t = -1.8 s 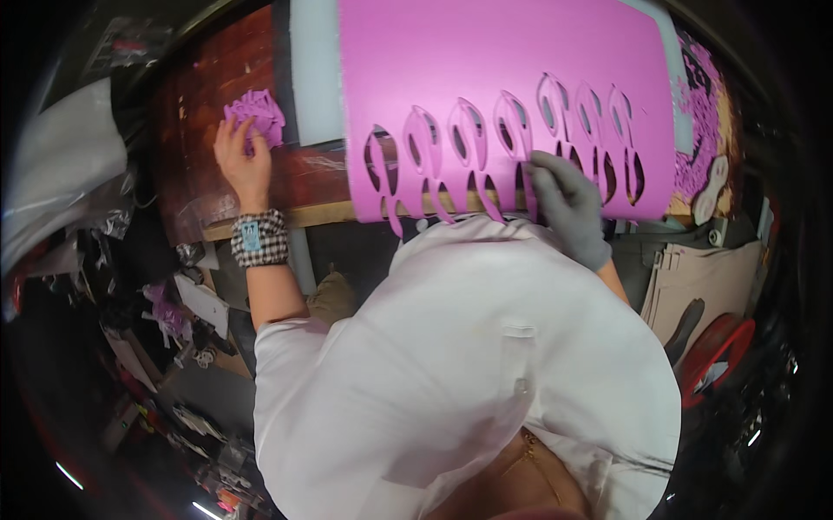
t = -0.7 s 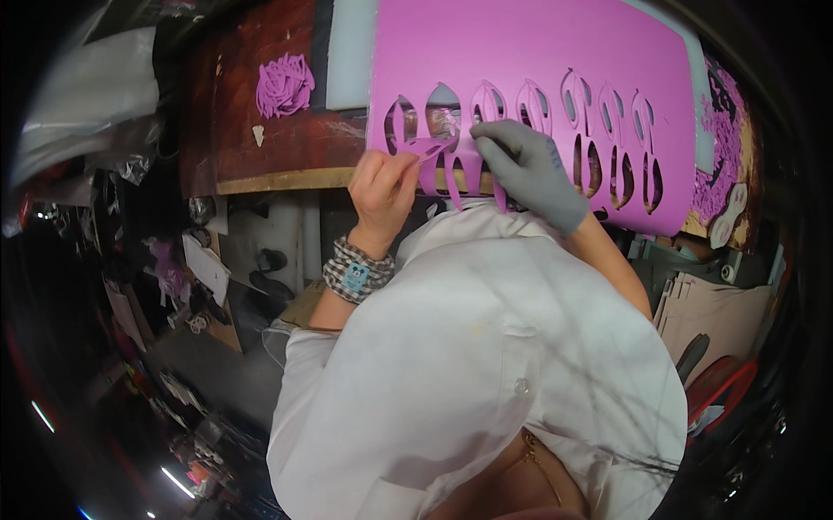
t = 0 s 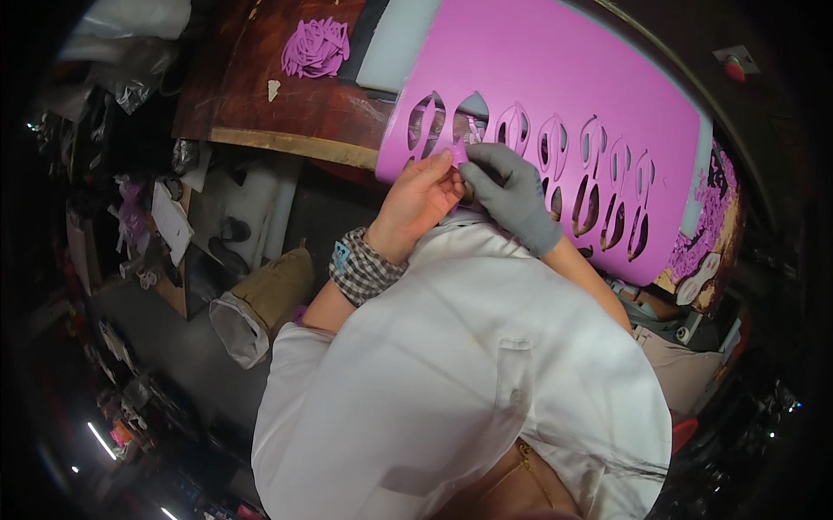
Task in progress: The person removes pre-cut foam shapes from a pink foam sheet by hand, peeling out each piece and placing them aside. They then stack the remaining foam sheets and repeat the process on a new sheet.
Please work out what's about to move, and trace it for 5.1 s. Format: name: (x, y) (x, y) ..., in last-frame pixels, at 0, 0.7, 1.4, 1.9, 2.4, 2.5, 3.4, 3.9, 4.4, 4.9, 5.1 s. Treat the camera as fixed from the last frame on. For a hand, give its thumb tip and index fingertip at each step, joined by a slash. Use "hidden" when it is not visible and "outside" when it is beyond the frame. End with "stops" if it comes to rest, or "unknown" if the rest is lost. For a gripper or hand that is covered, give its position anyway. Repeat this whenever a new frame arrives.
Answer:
large pink foam sheet: (560, 110) (560, 108) (565, 90) (562, 97) (537, 92) (537, 90) (550, 100) (545, 96) (554, 100) (544, 107) (545, 108)
pink leaf-shaped foam cutout: (456, 155) (458, 133) (466, 81) (486, 104) (473, 133) (450, 134) (318, 73) (259, 37) (319, 40) hidden hidden
left hand: (442, 152)/(455, 154) (446, 139)/(448, 135) (467, 106)/(474, 122) (478, 139)/(475, 132) (448, 149)/(447, 134) (439, 143)/(436, 133) (265, 88)/(269, 105) (259, 62)/(261, 54) (337, 53)/(322, 41) (330, 44)/(318, 27) (446, 84)/(452, 58)
right hand: (466, 168)/(465, 151) (470, 144)/(476, 135) (517, 83)/(526, 93) (527, 100)/(546, 122) (499, 114)/(492, 135) (495, 125)/(493, 147) (441, 155)/(453, 155) (520, 159)/(524, 167) (563, 193)/(560, 203) (554, 205)/(551, 214) (548, 201)/(544, 206)

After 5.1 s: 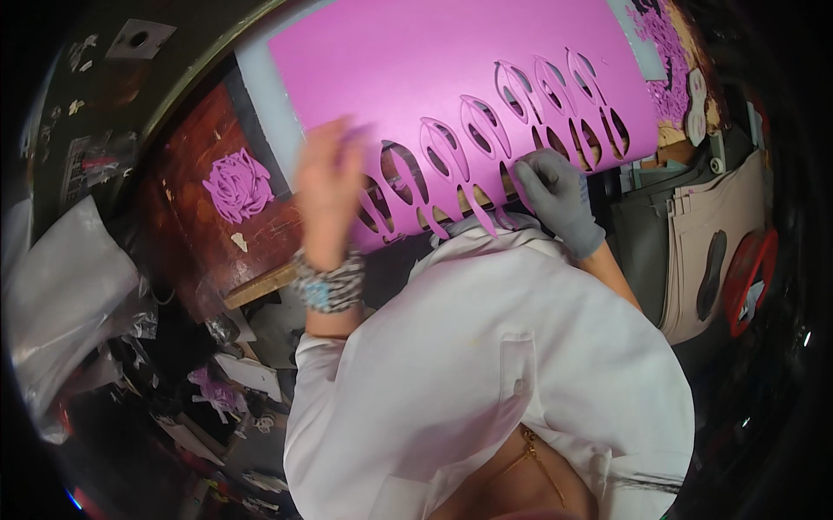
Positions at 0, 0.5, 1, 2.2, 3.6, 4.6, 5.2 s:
large pink foam sheet: (453, 84) (472, 74) (482, 73) (481, 80) (479, 83) (484, 58) (484, 70)
pink leaf-shaped foam cutout: (444, 149) (442, 148) (450, 174) (455, 175) (357, 125) (462, 181) (502, 190)
pink leaf-shaped foam cutout: (484, 127) (484, 127) (484, 127) (484, 127) (484, 127) (488, 137) (502, 147)
left hand: (358, 143)/(342, 117) (431, 134)/(413, 113) (429, 173)/(432, 167) (427, 154)/(432, 166) (319, 95)/(322, 112) (465, 121)/(468, 128) (485, 147)/(494, 151)
right hand: (521, 167)/(522, 171) (507, 149)/(510, 152) (490, 186)/(487, 191) (465, 196)/(490, 198) (462, 217)/(471, 215) (515, 148)/(512, 162) (503, 148)/(505, 174)

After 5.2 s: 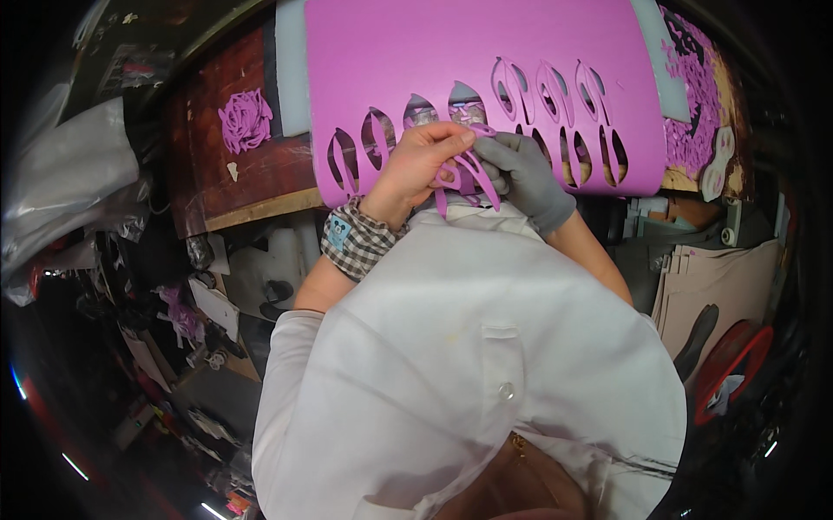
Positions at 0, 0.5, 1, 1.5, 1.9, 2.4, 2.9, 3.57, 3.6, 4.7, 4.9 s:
large pink foam sheet: (479, 58) (480, 63) (484, 63) (479, 58) (480, 63) (483, 64) (484, 65) (483, 79) (482, 78) (465, 77) (474, 76)
pink leaf-shaped foam cutout: (469, 175) (464, 166) (462, 164) (467, 173) (473, 126) (472, 126) (467, 92) (424, 79) (422, 78) (263, 116) hidden
pink leaf-shaped foam cutout: (478, 133) (473, 134) (480, 133) (475, 139) (479, 118) (477, 121) (469, 92) (433, 96) (431, 100) (270, 120) hidden
left hand: (465, 133)/(475, 138) (464, 114)/(459, 116) (475, 116)/(477, 115) (487, 129)/(472, 128) (480, 83)/(464, 99) (472, 65)/(458, 81) (451, 48)/(439, 64) (406, 73)/(418, 72) (403, 80)/(414, 75) (249, 109)/(245, 112) (201, 134)/(197, 138)
right hand: (481, 136)/(479, 163) (475, 150)/(479, 166) (484, 148)/(483, 166) (475, 148)/(483, 164) (479, 152)/(492, 164) (463, 176)/(478, 177) (461, 214)/(467, 211) (501, 144)/(499, 154) (500, 143)/(498, 153) (537, 139)/(532, 151) (611, 134)/(603, 139)

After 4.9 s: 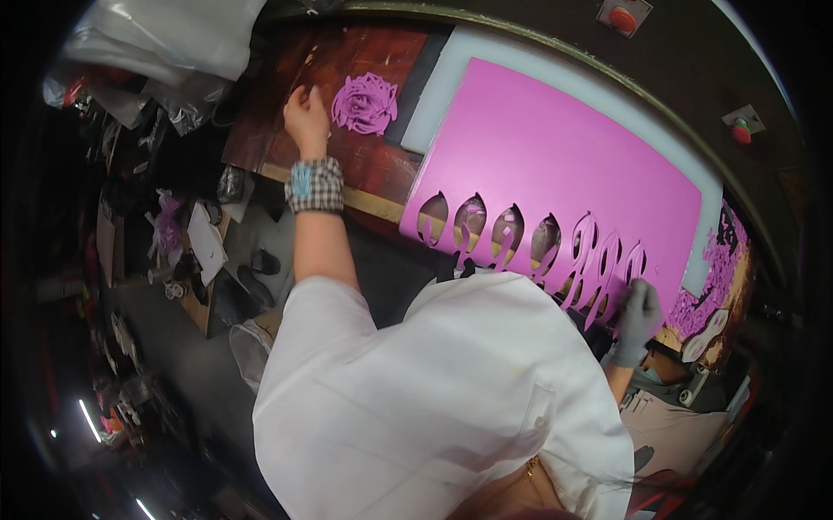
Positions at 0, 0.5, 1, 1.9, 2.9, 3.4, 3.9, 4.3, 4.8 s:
large pink foam sheet: (562, 188) (568, 202) (580, 185) (582, 193) (584, 199) (582, 202) (585, 203) (594, 203) (575, 200)
pink leaf-shaped foam cutout: (584, 240) (584, 240) (584, 240) (600, 223) (584, 238) (587, 251) (584, 241) (568, 244) (543, 278)
left hand: (319, 86)/(311, 86) (426, 166)/(422, 160) (445, 118)/(432, 99) (586, 209)/(585, 214) (571, 238)/(563, 255) (575, 267)/(550, 282) (565, 247)/(567, 250) (563, 245)/(554, 261) (533, 286)/(522, 301)
right hand: (638, 284)/(630, 285) (678, 295)/(676, 302) (686, 277)/(692, 280) (582, 240)/(588, 241) (569, 249)/(571, 241) (564, 248)/(571, 234) (578, 255)/(583, 237) (577, 258)/(591, 239) (562, 242)/(568, 221)

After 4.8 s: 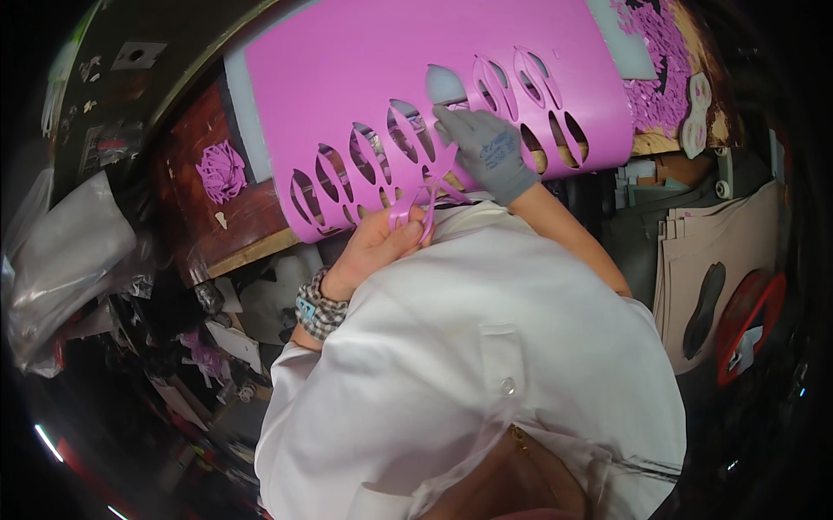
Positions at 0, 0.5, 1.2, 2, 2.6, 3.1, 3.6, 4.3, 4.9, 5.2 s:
large pink foam sheet: (429, 88) (421, 82) (422, 71) (422, 69) (430, 74) (439, 59) (446, 63) (442, 74) stops
pink leaf-shaped foam cutout: (414, 208) (257, 187) (275, 179) (220, 176) hidden hidden hidden hidden hidden hidden
pink leaf-shaped foam cutout: (493, 86) (493, 86) (493, 86) (493, 86) (493, 86) (494, 89) (491, 91) (506, 112) (507, 99) (502, 97)
left hand: (418, 219)/(424, 238) (274, 188)/(275, 174) (252, 187)/(237, 170) (201, 179)/(200, 173) (302, 104)/(302, 90) (484, 71)/(476, 47) (489, 71)/(485, 63) (511, 103)/(510, 109) (512, 80)/(506, 89) (513, 72)/(498, 74)
right hand: (453, 135)/(438, 113) (470, 140)/(473, 100) (555, 118)/(553, 102) (542, 111)/(542, 95) (578, 117)/(576, 110) (568, 129)/(563, 117) (550, 119)/(542, 108) (508, 116)/(500, 133) (499, 127)/(502, 139) (485, 148)/(496, 151)

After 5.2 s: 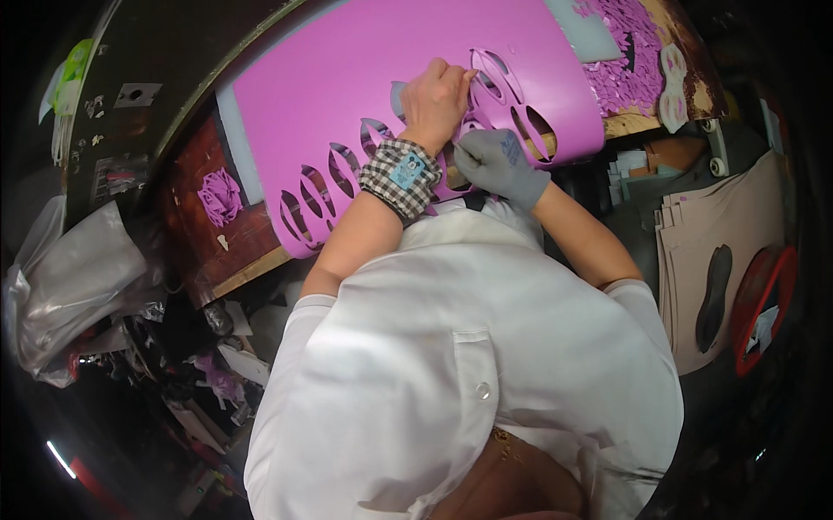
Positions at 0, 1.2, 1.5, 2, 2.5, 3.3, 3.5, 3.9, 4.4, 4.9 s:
large pink foam sheet: (404, 86) (408, 88) (412, 78) (414, 80) (411, 85) (411, 85) (408, 79) (400, 88) (386, 101) (374, 99)
pink leaf-shaped foam cutout: (466, 101) (468, 61) (443, 72) (457, 104) (493, 155) (507, 46) (489, 49) (303, 136) (228, 185) hidden
pink leaf-shaped foam cutout: (496, 78) (496, 78) (496, 78) (498, 88) (506, 114) (505, 54) (494, 55) (304, 127) (233, 181) hidden
left hand: (472, 75)/(459, 80) (457, 24)/(445, 23) (451, 30)/(455, 47) (485, 61)/(486, 65) (503, 104)/(508, 111) (506, 33)/(495, 36) (473, 11)/(468, 22) (272, 102)/(292, 106) (201, 178)/(203, 185) (238, 170)/(205, 190)
right hand: (455, 153)/(468, 156) (436, 181)/(458, 177) (522, 123)/(515, 130) (526, 109)/(516, 120) (508, 111)/(504, 131) (476, 173)/(495, 180) (534, 119)/(527, 140) (598, 122)/(584, 137) (538, 110)/(536, 132) (489, 139)/(486, 159)

